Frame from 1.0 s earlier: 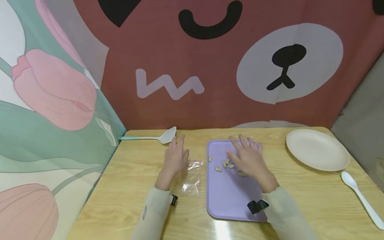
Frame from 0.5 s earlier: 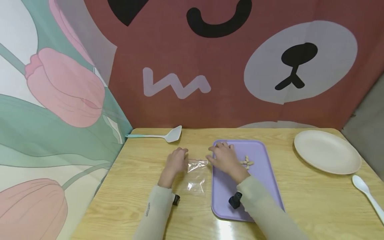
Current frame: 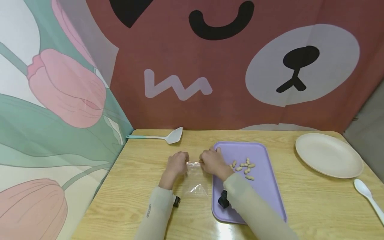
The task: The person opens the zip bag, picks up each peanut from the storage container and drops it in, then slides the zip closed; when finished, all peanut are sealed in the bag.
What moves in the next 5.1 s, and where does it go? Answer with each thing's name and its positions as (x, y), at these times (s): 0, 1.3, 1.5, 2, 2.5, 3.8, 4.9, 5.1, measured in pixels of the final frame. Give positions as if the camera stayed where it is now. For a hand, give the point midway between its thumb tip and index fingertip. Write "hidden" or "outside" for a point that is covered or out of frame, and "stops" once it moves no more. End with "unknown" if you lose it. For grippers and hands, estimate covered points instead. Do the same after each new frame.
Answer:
clear plastic zip bag: (196, 178) (212, 172) (218, 170) (230, 162) (234, 151) (231, 157) (231, 162) (229, 162)
left hand: (188, 165) (213, 153) (219, 154) (232, 153) (232, 152) (229, 157) (241, 157) (236, 157)
right hand: (204, 165) (224, 157) (228, 162) (234, 159) (232, 160) (238, 155) (235, 157) (237, 160)

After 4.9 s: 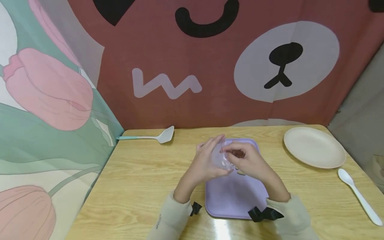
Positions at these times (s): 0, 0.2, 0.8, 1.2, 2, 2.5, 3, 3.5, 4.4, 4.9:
clear plastic zip bag: (221, 159) (219, 159) (220, 158) (219, 158) (208, 157) (206, 156) (204, 155) (204, 155) (194, 149) (194, 149)
left hand: (230, 153) (226, 153) (225, 154) (225, 155) (213, 149) (209, 148) (208, 146) (207, 147) (197, 139) (198, 140)
right hand: (225, 154) (227, 156) (228, 154) (228, 154) (236, 148) (242, 157) (241, 166) (239, 173) stops

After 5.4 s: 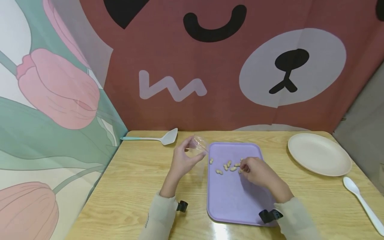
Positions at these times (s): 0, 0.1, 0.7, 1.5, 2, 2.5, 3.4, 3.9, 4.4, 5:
clear plastic zip bag: (198, 153) (198, 153) (202, 154) (203, 154) (206, 153) (205, 154) (205, 155) stops
peanut in shell: (241, 171) (240, 171) (240, 152) (226, 138) (212, 138) (205, 142) hidden hidden hidden hidden
left hand: (202, 144) (202, 144) (204, 146) (207, 147) (209, 146) (210, 146) (209, 147) (207, 147) stops
right hand: (243, 172) (244, 170) (241, 154) (226, 140) (214, 141) (207, 142) (204, 145) (218, 142) (234, 144) (242, 148)

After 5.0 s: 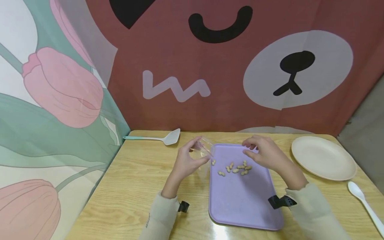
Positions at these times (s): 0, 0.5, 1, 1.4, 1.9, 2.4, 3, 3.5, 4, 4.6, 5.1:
clear plastic zip bag: (205, 155) (204, 156) (205, 156) (204, 157) (206, 155) (208, 155) (209, 157) (210, 158) (210, 157) (212, 157) (213, 159)
peanut in shell: (244, 173) (244, 173) (244, 173) (243, 173) (243, 172) (244, 170) (246, 162) (243, 157) (240, 152) (233, 146) (224, 146)
left hand: (207, 147) (206, 147) (207, 148) (207, 148) (209, 148) (211, 148) (212, 149) (212, 150) (213, 150) stops
right hand: (245, 150) (247, 157) (246, 167) (244, 171) (245, 172) (246, 170) (247, 163) (244, 158) (241, 155) (233, 148) (224, 148)

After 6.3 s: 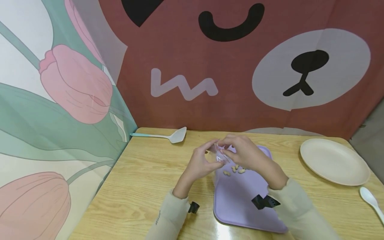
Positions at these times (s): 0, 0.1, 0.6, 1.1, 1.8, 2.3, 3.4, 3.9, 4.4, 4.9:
peanut in shell: (256, 167) (256, 167) (256, 167) (256, 167) (256, 167) (256, 167) (254, 167) (254, 167) (253, 163) (253, 159)
right hand: (221, 150) (221, 150) (227, 148) (245, 147) (255, 155) (259, 162) (255, 169) (255, 168) (256, 165) (254, 160)

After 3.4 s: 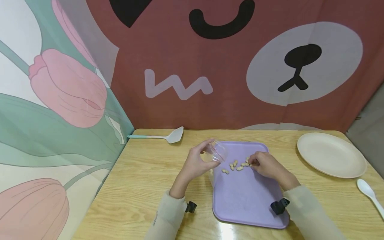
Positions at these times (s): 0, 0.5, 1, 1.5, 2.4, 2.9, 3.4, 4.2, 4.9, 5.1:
peanut in shell: (251, 164) (250, 164) (250, 160) (249, 156) (239, 144) (227, 142) (217, 147) hidden hidden hidden
right hand: (253, 166) (252, 165) (253, 162) (251, 157) (241, 145) (228, 144) (219, 149) (218, 148) (241, 148) (244, 152)

